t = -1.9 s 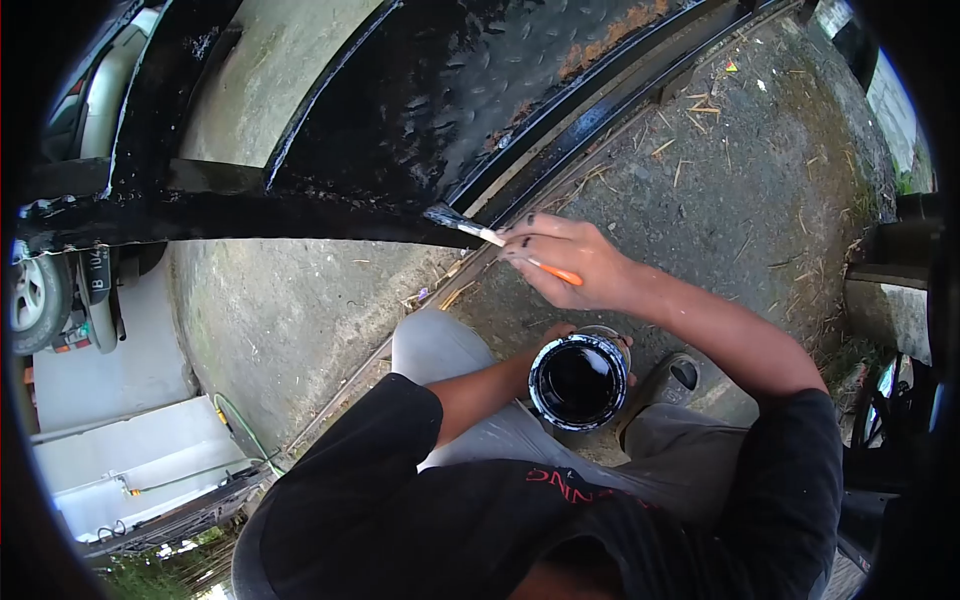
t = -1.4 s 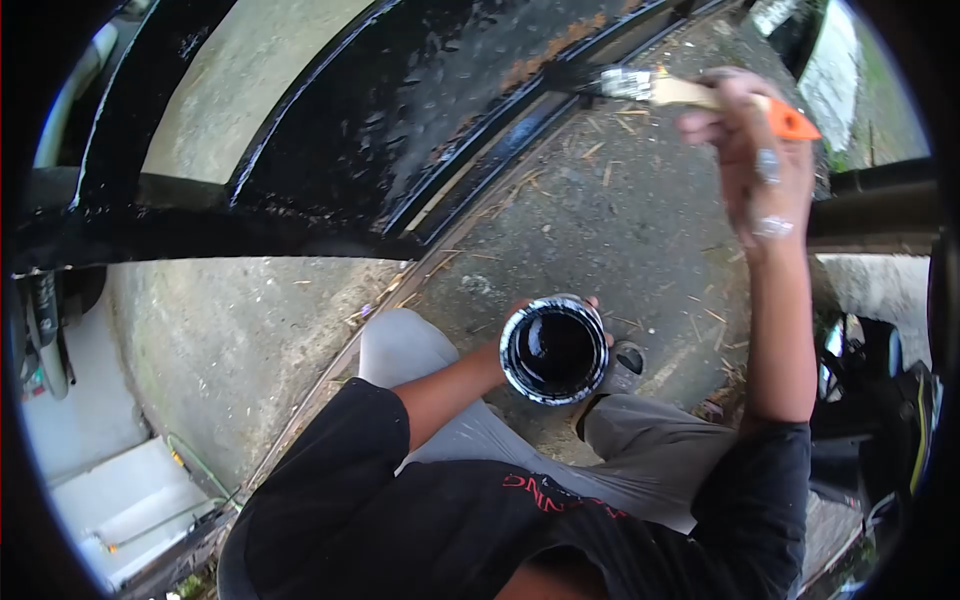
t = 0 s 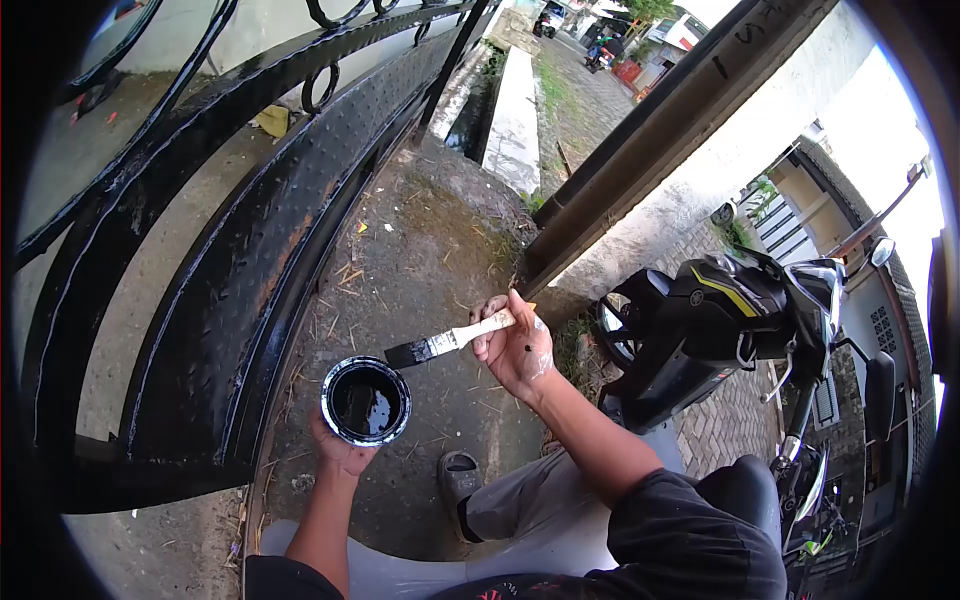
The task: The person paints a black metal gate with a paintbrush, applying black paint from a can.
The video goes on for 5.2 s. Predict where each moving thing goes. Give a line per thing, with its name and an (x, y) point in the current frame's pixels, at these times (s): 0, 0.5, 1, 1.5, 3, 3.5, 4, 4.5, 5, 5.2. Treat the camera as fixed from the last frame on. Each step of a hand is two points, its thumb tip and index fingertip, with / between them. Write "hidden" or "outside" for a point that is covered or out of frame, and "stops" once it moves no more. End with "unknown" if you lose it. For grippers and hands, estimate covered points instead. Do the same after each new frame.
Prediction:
paintbrush with orange-tipped handle: (462, 334) (429, 375) (405, 404) (433, 371) (409, 336) (334, 294) (306, 363) (318, 326) (329, 291) (310, 345)
open can of black paint: (365, 402) (369, 405) (380, 408) (369, 400) (360, 393) (315, 454) (342, 503) (369, 515) (355, 517) (350, 517)
left hand: (308, 397)/(352, 373) (306, 404)/(350, 380) (323, 402)/(354, 372) (311, 402)/(346, 378) (304, 405)/(353, 380) (285, 442)/(313, 409) (307, 476)/(338, 435) (334, 490)/(366, 445) (329, 494)/(351, 451) (324, 490)/(347, 447)
right hand: (519, 291)/(491, 312) (467, 347)/(464, 343) (411, 388)/(415, 391) (459, 330)/(455, 339) (443, 295)/(436, 306) (390, 267)/(374, 273) (322, 360)/(327, 361) (332, 328)/(331, 329) (334, 301)/(331, 298) (322, 339)/(319, 336)

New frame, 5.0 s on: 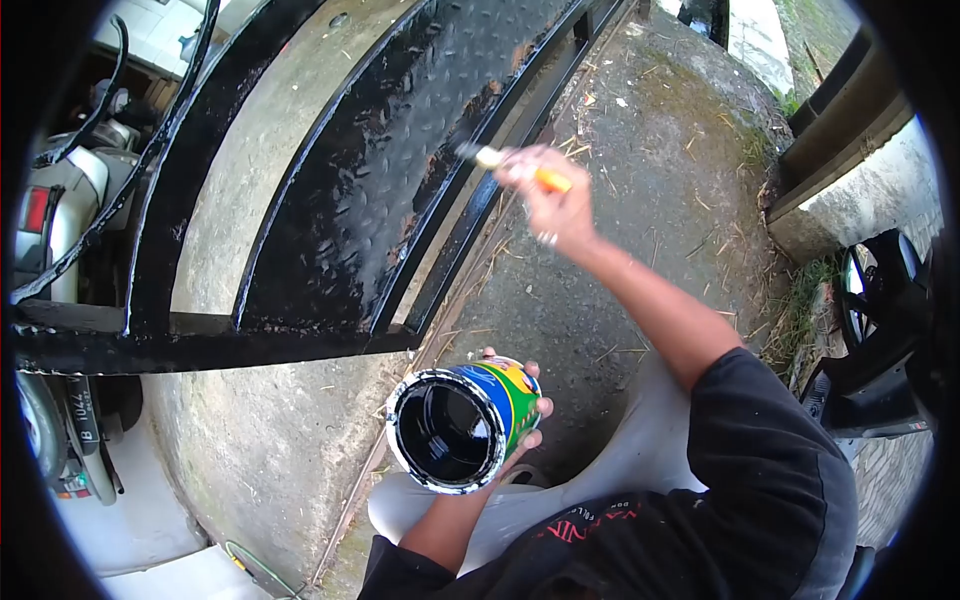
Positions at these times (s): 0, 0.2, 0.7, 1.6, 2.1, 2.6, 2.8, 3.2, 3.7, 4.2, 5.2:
paintbrush with orange-tipped handle: (502, 162) (466, 223) (435, 267) (458, 240) (462, 216) (415, 315) (403, 341) (406, 337) (488, 254) (443, 399) (509, 311)
open can of black paint: (461, 423) (454, 421) (451, 424) (460, 453) (444, 457) (443, 462) (443, 472) (452, 476) (451, 401) (467, 370) (462, 358)
left hand: (445, 391)/(491, 351) (440, 385)/(486, 345) (436, 389)/(480, 350) (429, 399)/(497, 362) (414, 407)/(483, 364) (407, 407)/(482, 369) (402, 409)/(478, 376) (410, 412)/(485, 381) (400, 387)/(436, 351) (391, 382)/(444, 335) (389, 380)/(440, 334)
right hand: (509, 174)/(506, 170) (482, 217)/(479, 214) (456, 263)/(451, 260) (470, 271)/(461, 269) (473, 247)/(463, 247) (438, 330)/(427, 328) (429, 356)/(421, 355) (425, 344)/(421, 342) (562, 150)/(520, 201) (433, 402)/(456, 382) (518, 229)/(533, 258)

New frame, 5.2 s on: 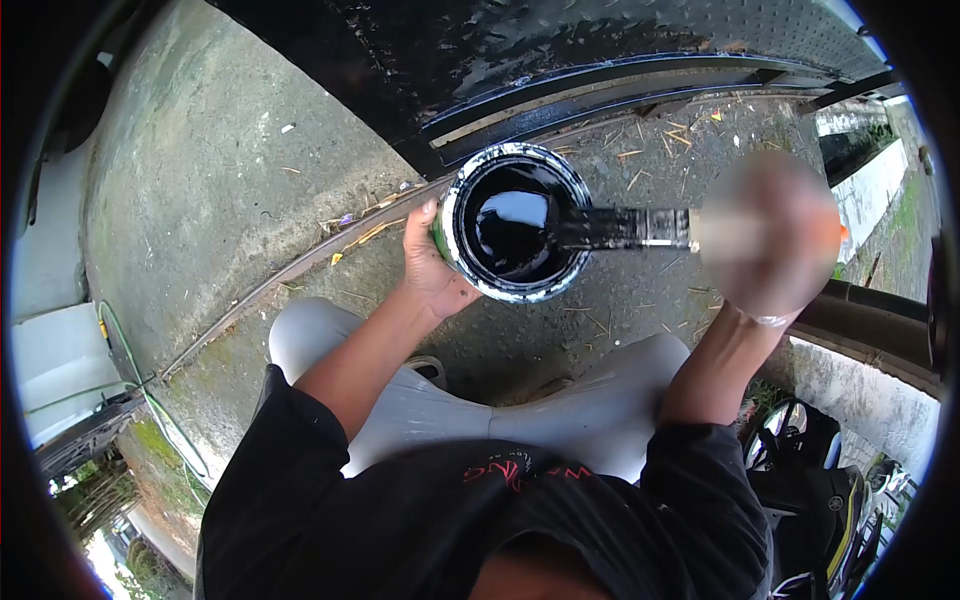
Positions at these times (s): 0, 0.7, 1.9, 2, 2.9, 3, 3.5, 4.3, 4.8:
paintbrush with orange-tipped handle: (699, 229) (510, 139) (518, 136) (503, 133) (494, 135) (517, 82) (498, 68) (476, 98) (495, 118)
open can of black paint: (514, 223) (507, 345) (475, 332) (472, 332) (427, 321) (420, 319) (385, 298) (412, 307) (420, 307)
left hand: (416, 193)/(504, 183) (476, 258)/(555, 250) (486, 250)/(534, 239) (485, 249)/(535, 238) (451, 226)/(539, 256) (446, 226)/(534, 249) (397, 213)/(477, 218) (412, 224)/(508, 235) (425, 221)/(519, 243)
right hand: (792, 189)/(766, 214) (536, 153)/(528, 137) (533, 158)/(531, 148) (518, 160)/(517, 149) (513, 162)/(509, 153) (545, 133)/(539, 122) (523, 118)/(523, 101) (499, 153)/(499, 138) (512, 168)/(510, 149)

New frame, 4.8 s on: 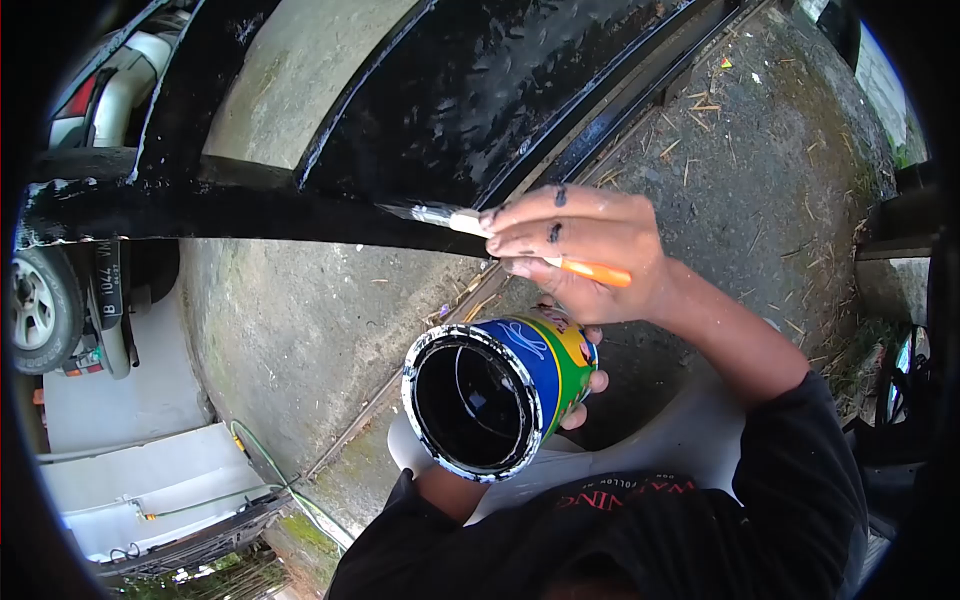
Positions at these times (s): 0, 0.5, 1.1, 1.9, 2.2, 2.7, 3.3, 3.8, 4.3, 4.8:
paintbrush with orange-tipped handle: (485, 228) (467, 205) (511, 208) (609, 131) (547, 232) (644, 116) (761, 40) (734, 41) (656, 91) (586, 161)
open can of black paint: (495, 394) (491, 397) (489, 399) (501, 388) (509, 387) (508, 381) (501, 392) (517, 384) (519, 384) (535, 396)
left hand: (480, 321)/(567, 313) (482, 323)/(563, 314) (490, 320)/(550, 301) (514, 318)/(564, 291) (528, 315)/(575, 290) (527, 316)/(568, 289) (526, 330)/(562, 300) (534, 326)/(575, 294) (547, 310)/(589, 300) (532, 329)/(601, 296)
right hand: (519, 262)/(506, 251) (510, 253)/(499, 241) (537, 236)/(531, 226) (618, 147)/(620, 141) (561, 250)/(565, 247) (650, 139)/(648, 141) (753, 50)/(749, 47) (740, 47)/(735, 40) (683, 90)/(676, 95) (603, 176)/(596, 176)

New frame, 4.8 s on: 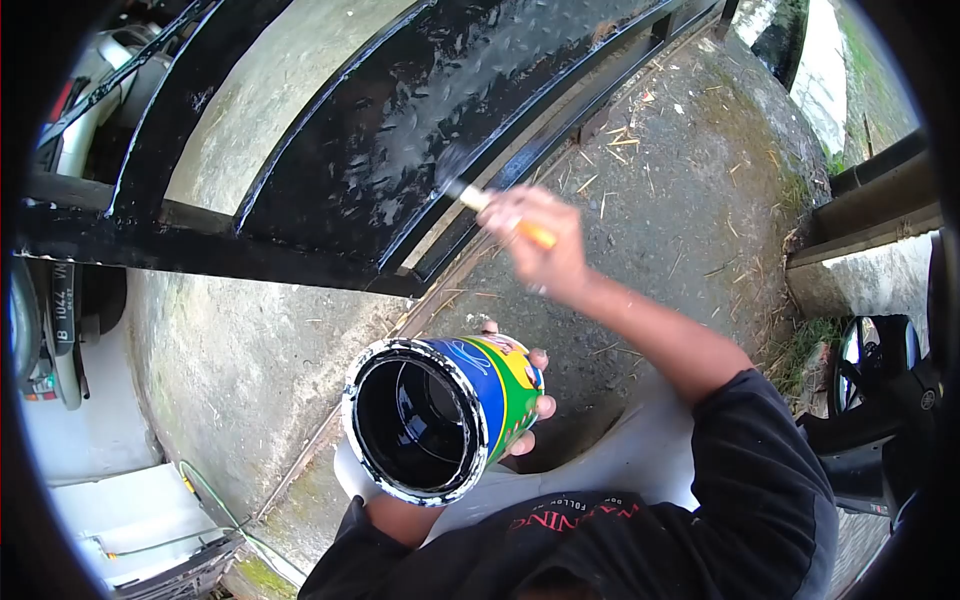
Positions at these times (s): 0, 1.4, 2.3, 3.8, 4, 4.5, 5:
paintbrush with orange-tipped handle: (485, 204) (454, 190) (490, 188) (613, 83) (612, 86) (592, 141) (477, 321)
open can of black paint: (438, 414) (394, 427) (421, 411) (441, 391) (446, 393) (458, 341) (481, 303)
left hand: (432, 355)/(492, 323) (376, 363)/(440, 337) (400, 364)/(461, 329) (432, 349)/(483, 313) (441, 350)/(491, 318) (417, 322)/(461, 288) (385, 313)/(449, 262)
right hand: (500, 217)/(493, 217) (487, 197)/(474, 195) (514, 222)/(490, 218) (621, 99)/(620, 93) (610, 101)/(608, 96) (674, 123)/(644, 119) (445, 295)/(500, 288)

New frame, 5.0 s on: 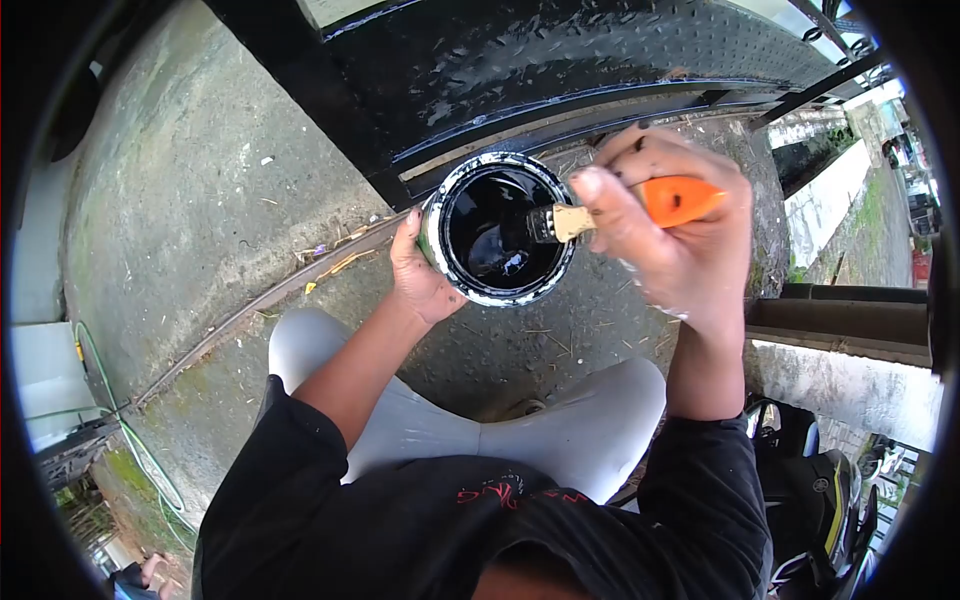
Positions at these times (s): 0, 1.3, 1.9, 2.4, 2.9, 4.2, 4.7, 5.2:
paintbrush with orange-tipped handle: (585, 219) (629, 227) (587, 171) (640, 100) (583, 124) (541, 115) (485, 132) (465, 151)
open can of black paint: (498, 229) (484, 222) (476, 221) (432, 246) (421, 270) (467, 340) (438, 350) (434, 341)
left hand: (403, 200)/(481, 181) (401, 201)/(473, 182) (397, 202)/(478, 193) (420, 215)/(479, 208) (437, 233)/(484, 219) (464, 256)/(546, 268) (437, 266)/(527, 270) (435, 269)/(522, 277)
right hand: (577, 184)/(612, 204) (682, 166)/(684, 206) (669, 140)/(639, 145) (655, 122)/(656, 110) (591, 139)/(600, 134) (539, 149)/(542, 142) (501, 205)/(486, 180) (483, 218)/(464, 192)

